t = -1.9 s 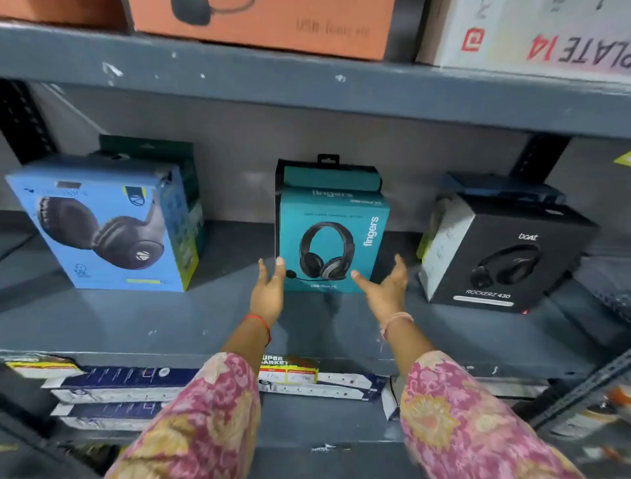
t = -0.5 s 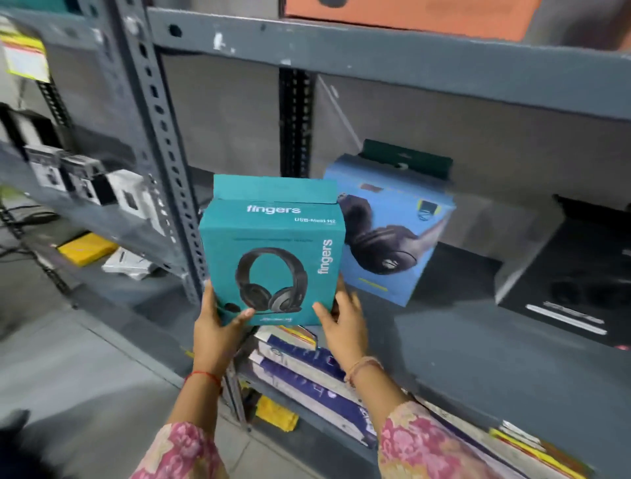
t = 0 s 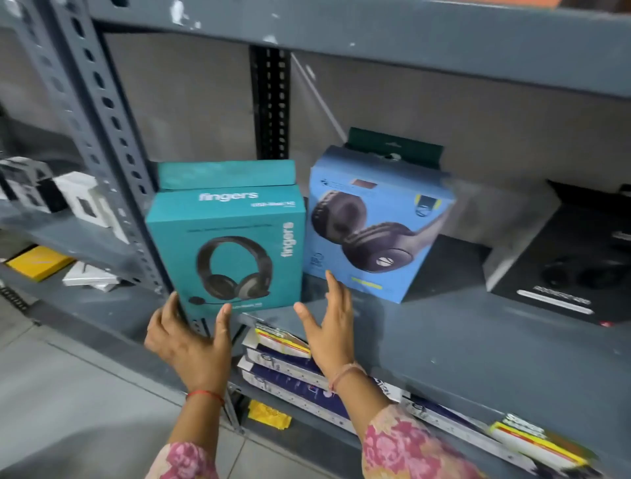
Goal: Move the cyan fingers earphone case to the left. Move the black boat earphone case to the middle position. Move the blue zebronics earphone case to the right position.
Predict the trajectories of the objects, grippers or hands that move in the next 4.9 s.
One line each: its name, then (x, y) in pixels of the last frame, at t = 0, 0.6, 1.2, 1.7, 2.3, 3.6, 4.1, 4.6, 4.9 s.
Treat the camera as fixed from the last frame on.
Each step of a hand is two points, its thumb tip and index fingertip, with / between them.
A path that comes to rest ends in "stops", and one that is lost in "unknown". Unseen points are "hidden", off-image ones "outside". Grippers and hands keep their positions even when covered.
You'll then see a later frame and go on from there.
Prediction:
black boAt headphone box: hidden outside outside outside (586, 298) stops
blue Zebronics headphone box: (375, 225) (375, 225) (375, 225) (375, 225) (375, 225) (414, 293) (559, 374) outside outside
left hand: (230, 303)/(183, 291) outside outside outside/(608, 324) (493, 343)/(474, 317) (401, 375)/(375, 316) outside/(545, 423) outside outside
right hand: (296, 300)/(324, 268) outside outside outside outside (474, 365)/(482, 371) outside outside outside

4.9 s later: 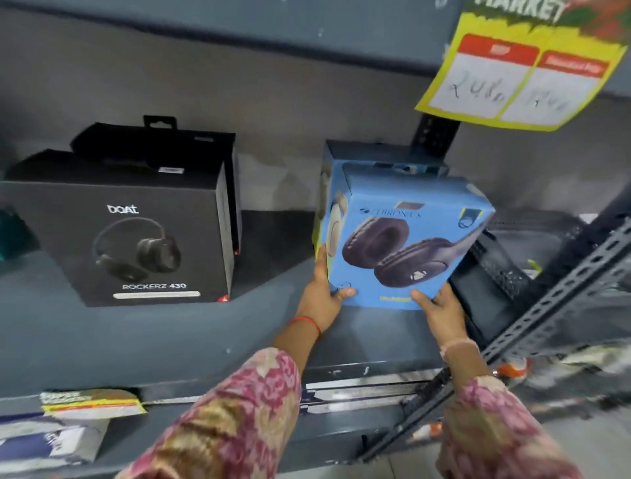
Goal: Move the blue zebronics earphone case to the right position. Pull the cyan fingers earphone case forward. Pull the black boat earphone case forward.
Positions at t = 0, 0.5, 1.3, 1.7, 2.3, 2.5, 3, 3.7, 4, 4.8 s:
black boAt headphone box: (133, 237) (133, 237) (133, 237) (133, 237) (133, 237) (133, 237) (133, 237) (133, 237) (168, 234) (153, 270)
cyan Fingers headset box: (12, 235) (12, 235) (12, 235) (12, 235) (12, 235) outside outside outside stops
black boAt headphone box: (168, 148) (168, 148) (168, 148) (168, 148) (168, 148) (168, 148) (168, 148) (168, 148) (175, 145) (152, 167)
left hand: (350, 289)/(321, 242) (218, 327)/(212, 308) outside outside outside outside outside outside (122, 299)/(114, 238) (74, 357)/(88, 308)
right hand: (412, 293)/(419, 275) (236, 337)/(272, 298) outside outside outside/(8, 225) outside outside (74, 341)/(113, 289) (213, 300)/(259, 236) (172, 353)/(201, 295)

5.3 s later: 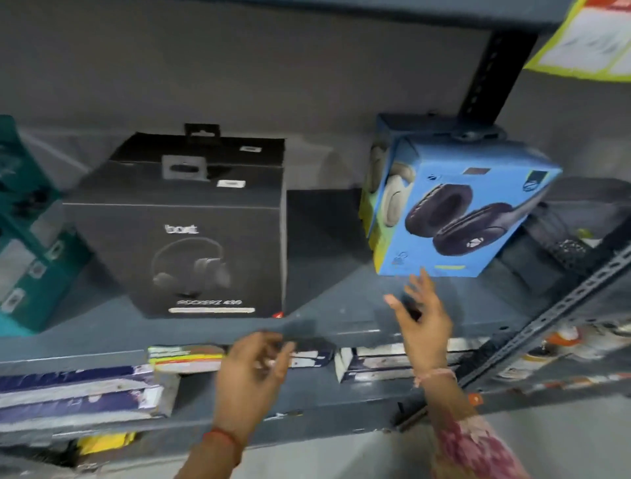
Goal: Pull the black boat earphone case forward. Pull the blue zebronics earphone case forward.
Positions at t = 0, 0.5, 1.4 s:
blue Zebronics headphone box: (458, 209) (432, 210) (440, 237)
blue Zebronics headphone box: (404, 133) (432, 124) (442, 145)
left hand: (295, 348)/(288, 351) (408, 257)/(382, 218) (414, 297)/(387, 248)
right hand: (385, 297)/(421, 265) (465, 236)/(454, 226) (485, 277)/(470, 256)

